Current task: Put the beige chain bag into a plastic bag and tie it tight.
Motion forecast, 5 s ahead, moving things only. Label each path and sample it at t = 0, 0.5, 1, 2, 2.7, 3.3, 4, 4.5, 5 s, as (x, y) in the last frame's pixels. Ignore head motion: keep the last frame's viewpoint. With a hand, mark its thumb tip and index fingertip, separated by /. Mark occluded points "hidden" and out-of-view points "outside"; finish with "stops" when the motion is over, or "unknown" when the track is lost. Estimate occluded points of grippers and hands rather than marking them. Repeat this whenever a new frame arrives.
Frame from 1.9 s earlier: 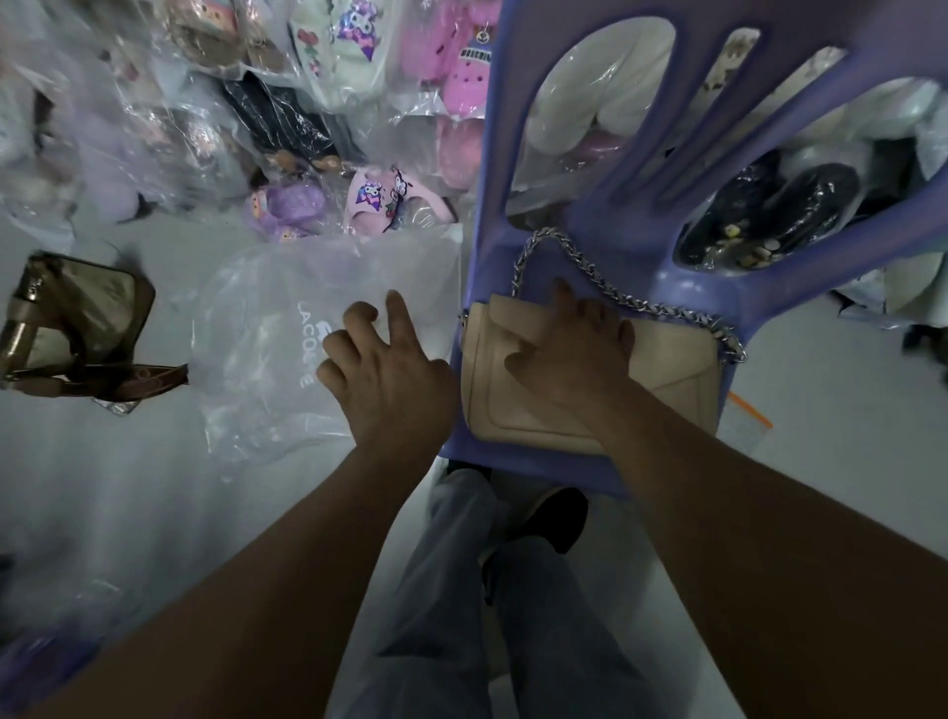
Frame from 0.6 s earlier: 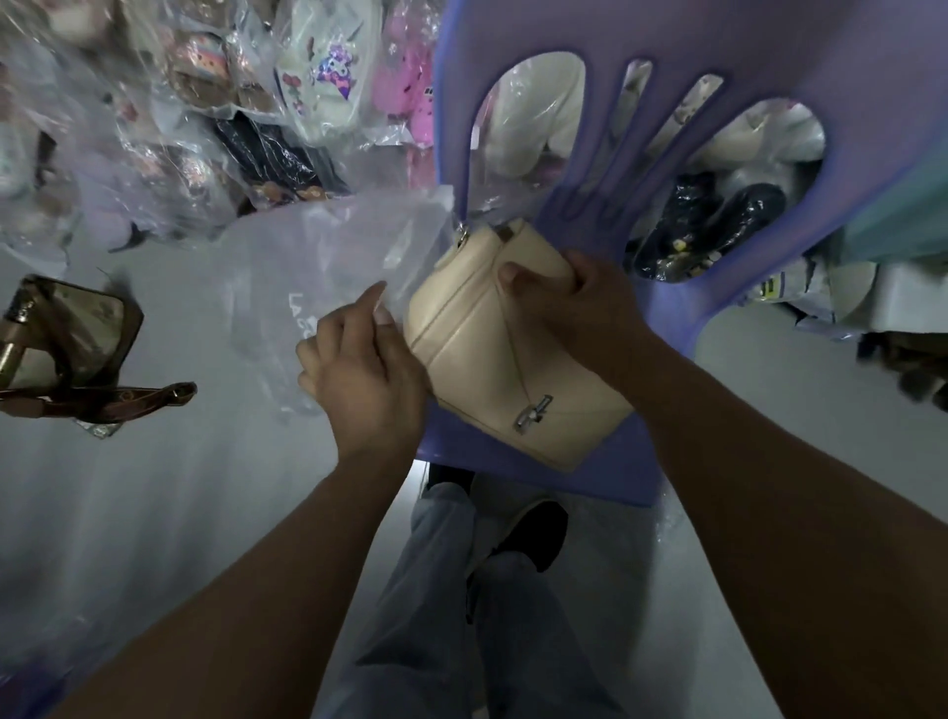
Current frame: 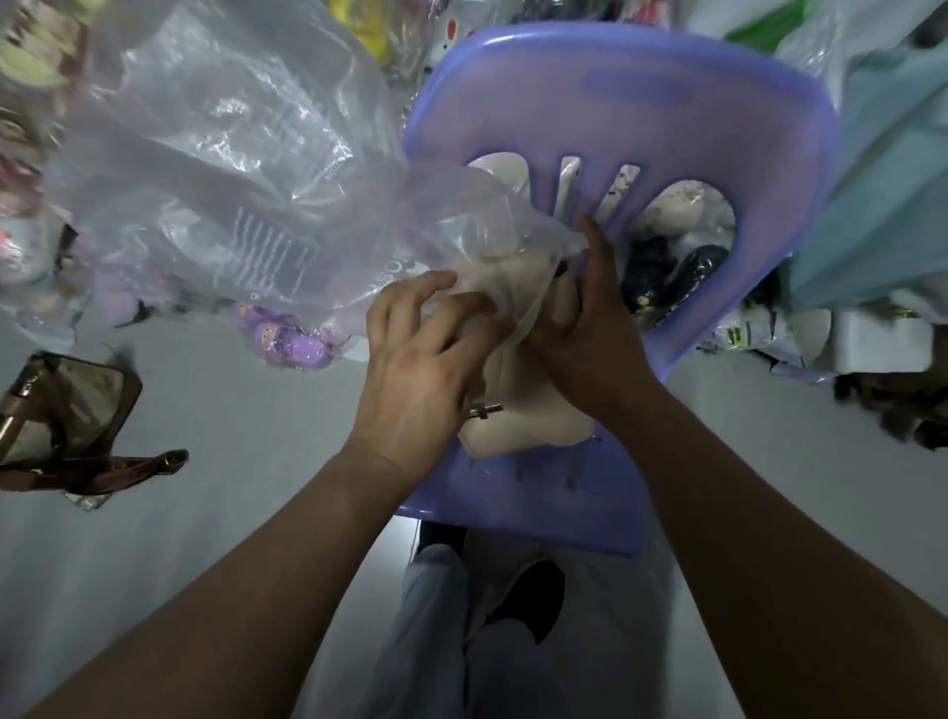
beige chain-strap handbag: (511, 356) (520, 356) (520, 353) (536, 353) (537, 356) (538, 363) (531, 365) (535, 366) (543, 341)
translucent Lacoste plastic bag: (281, 178) (373, 145) (503, 126) (605, 137) (591, 150) (572, 169) (538, 186) (549, 192) (526, 187)
left hand: (471, 345)/(496, 316) (440, 336)/(420, 302) (446, 246)/(466, 271) (489, 243)/(492, 244) (422, 226)/(448, 245) (466, 299)/(471, 297) (450, 314)/(449, 300) (461, 311)/(480, 298) (484, 324)/(508, 316)
right hand: (519, 309)/(574, 220) (578, 302)/(603, 247) (616, 307)/(645, 268) (616, 303)/(626, 260) (619, 310)/(629, 283) (654, 282)/(621, 302) (630, 322)/(628, 320) (639, 315)/(614, 310) (648, 298)/(632, 293)

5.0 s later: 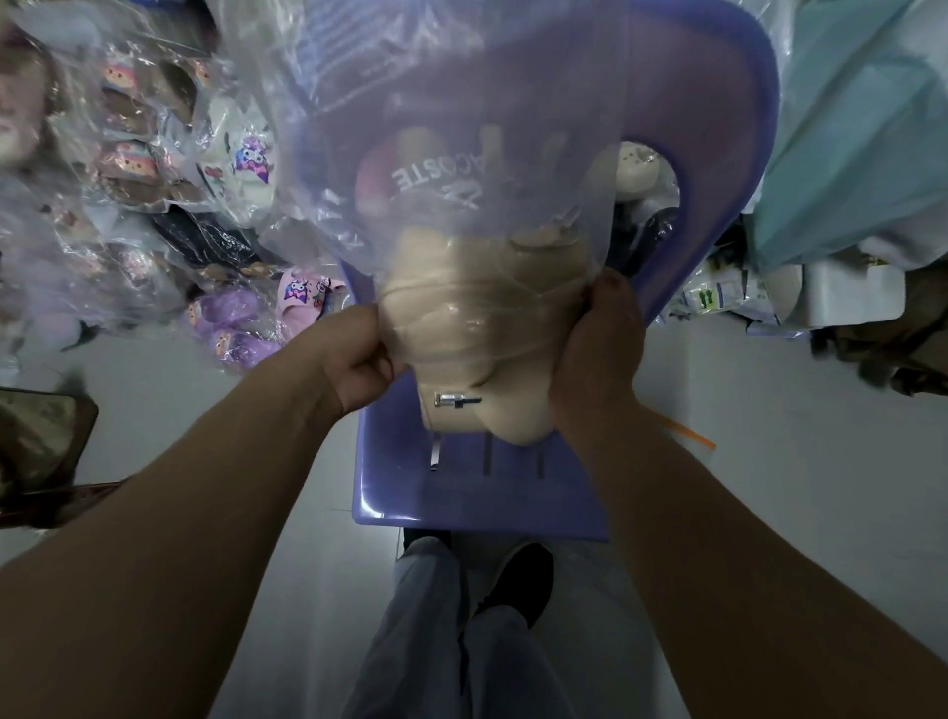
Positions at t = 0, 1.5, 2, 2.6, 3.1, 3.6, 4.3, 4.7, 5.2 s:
beige chain-strap handbag: (484, 334) (448, 346) (463, 346) (469, 325) (477, 314) (493, 296) (484, 305) (466, 367) (455, 325)
translucent Lacoste plastic bag: (444, 163) (393, 225) (483, 237) (430, 243) (477, 273) (473, 284) (468, 299) (463, 362) (436, 261)
left hand: (422, 320)/(442, 309) (397, 401)/(395, 395) (396, 384)/(391, 372) (336, 325)/(387, 350) (345, 299)/(394, 317) (402, 336)/(434, 341) (384, 327)/(430, 335) (329, 338)/(370, 380) (359, 275)/(370, 312)
right hand: (592, 276)/(574, 272) (535, 351)/(519, 334) (553, 386)/(539, 392) (569, 322)/(540, 331) (559, 346)/(533, 362) (543, 332)/(553, 330) (496, 390)/(525, 349) (469, 380)/(507, 359) (546, 295)/(512, 302)

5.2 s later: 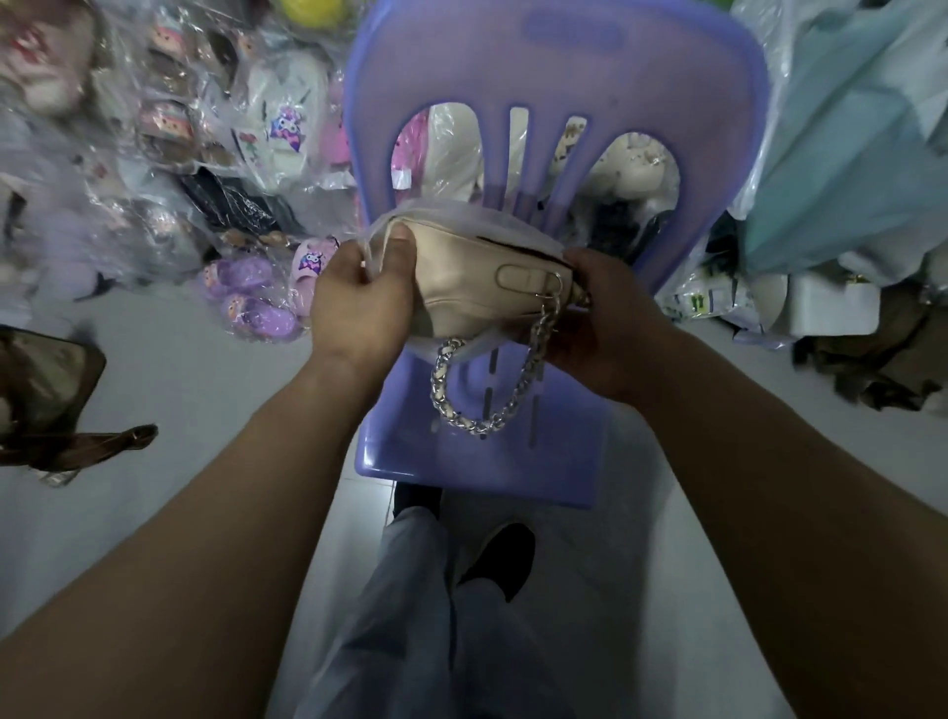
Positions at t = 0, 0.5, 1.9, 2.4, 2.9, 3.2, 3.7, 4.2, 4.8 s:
beige chain-strap handbag: (474, 282) (456, 219) (506, 193) (494, 189) (531, 169) (450, 168) (474, 158) (536, 231) (535, 229)
translucent Lacoste plastic bag: (462, 222) (436, 302) (506, 193) (494, 189) (535, 184) (444, 158) (471, 139) (565, 213) (537, 221)
left hand: (397, 225)/(401, 261) (354, 179)/(368, 226) (363, 73)/(359, 48) (357, 89)/(368, 72) (471, 55)/(454, 5) (611, 197)/(643, 113) (692, 138)/(679, 142) (573, 131)/(581, 119) (560, 134)/(564, 124)
right hand: (555, 261)/(524, 270) (520, 242)/(511, 241) (632, 133)/(636, 168) (649, 126)/(643, 141) (634, 143)/(662, 115) (656, 178)/(666, 150) (662, 189)/(673, 170) (674, 170)/(672, 155) (594, 142)/(581, 144)

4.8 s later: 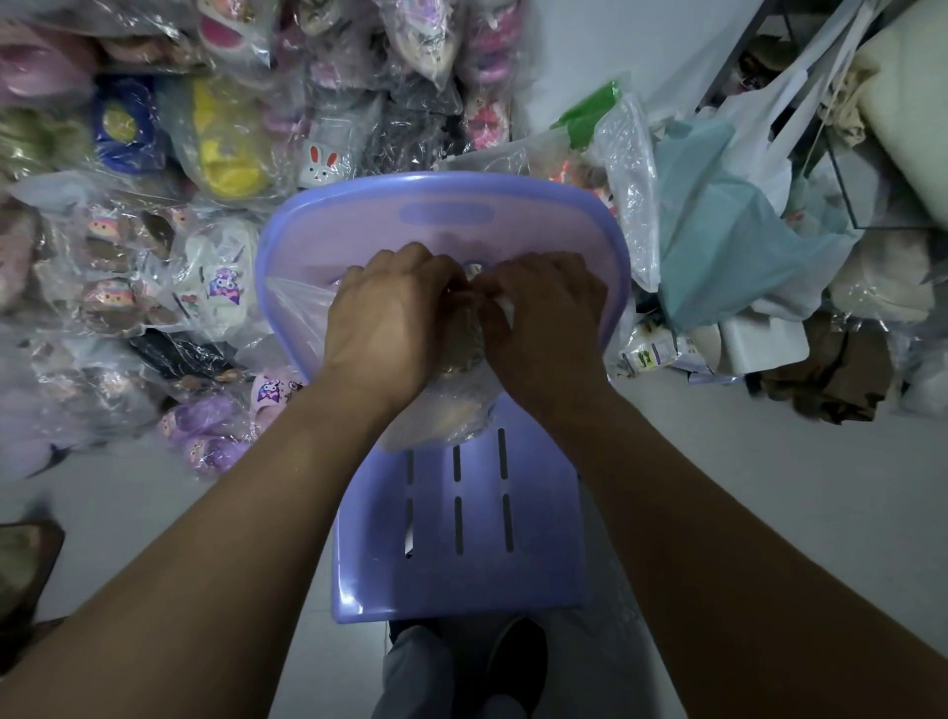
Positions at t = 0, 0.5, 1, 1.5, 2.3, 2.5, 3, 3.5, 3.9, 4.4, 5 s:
beige chain-strap handbag: (449, 378) (410, 367) (383, 377) (461, 414) (635, 423) outside hidden hidden hidden hidden hidden
translucent Lacoste plastic bag: (449, 371) (413, 362) (382, 371) (459, 415) (634, 436) outside hidden hidden hidden hidden hidden
left hand: (452, 296)/(456, 283) (361, 293)/(363, 289) (298, 303)/(305, 304) (456, 281)/(469, 333) (439, 381)/(460, 351) (478, 108)/(379, 182) unknown
right hand: (482, 301)/(474, 298) (478, 310)/(472, 288) (471, 291)/(459, 285) (515, 265)/(593, 298) (656, 390)/(699, 349) outside/(907, 200) unknown

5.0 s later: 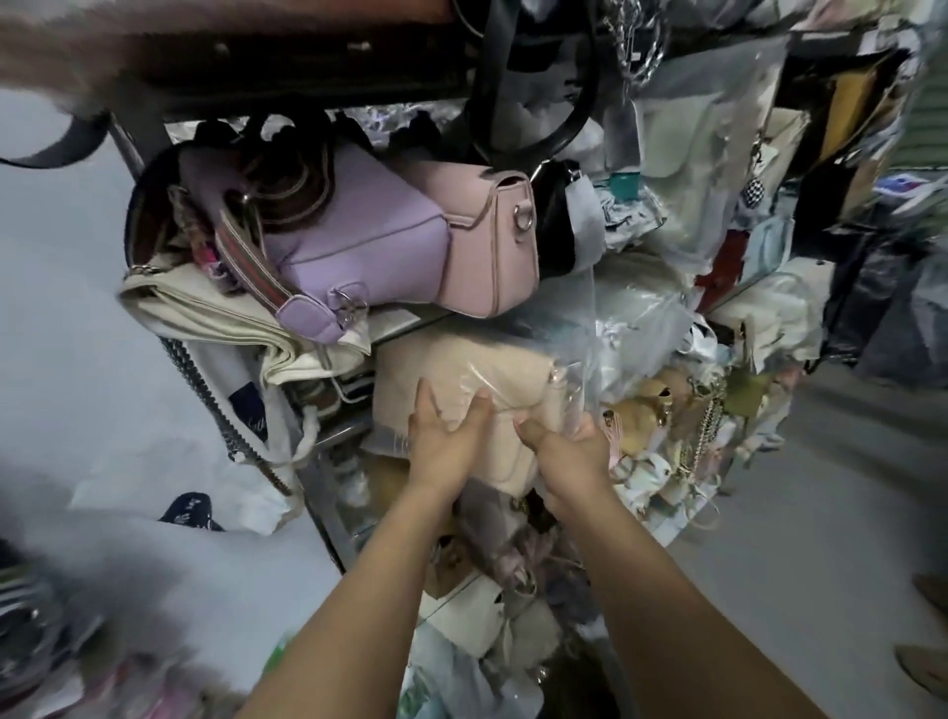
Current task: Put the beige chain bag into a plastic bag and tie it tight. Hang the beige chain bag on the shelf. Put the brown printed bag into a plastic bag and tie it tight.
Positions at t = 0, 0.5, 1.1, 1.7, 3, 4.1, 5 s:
beige chain-strap handbag: (471, 397) (448, 390) (429, 412) (311, 501) hidden hidden hidden
translucent Lacoste plastic bag: (477, 403) (456, 389) (437, 415) (326, 500) hidden hidden hidden
left hand: (489, 386)/(425, 375) (459, 376)/(413, 357) (444, 420)/(423, 401) (192, 673)/(208, 608) unknown
right hand: (514, 422)/(537, 407) (468, 424)/(496, 402) (472, 396)/(515, 365) (245, 701)/(307, 544) unknown

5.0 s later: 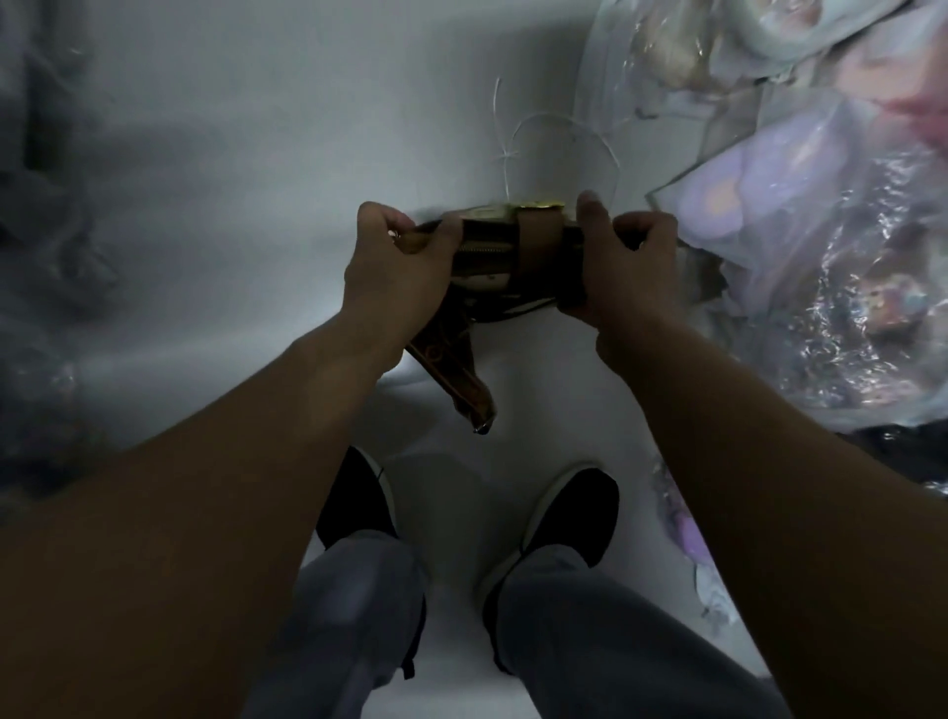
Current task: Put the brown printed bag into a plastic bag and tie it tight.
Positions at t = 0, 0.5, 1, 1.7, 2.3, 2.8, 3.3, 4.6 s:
brown letter-print buckle bag: (511, 264) (577, 283) outside outside outside outside outside outside
left hand: (455, 214)/(415, 229) (499, 213)/(464, 209) unknown
right hand: (585, 198)/(606, 225) (701, 258)/(752, 229) unknown

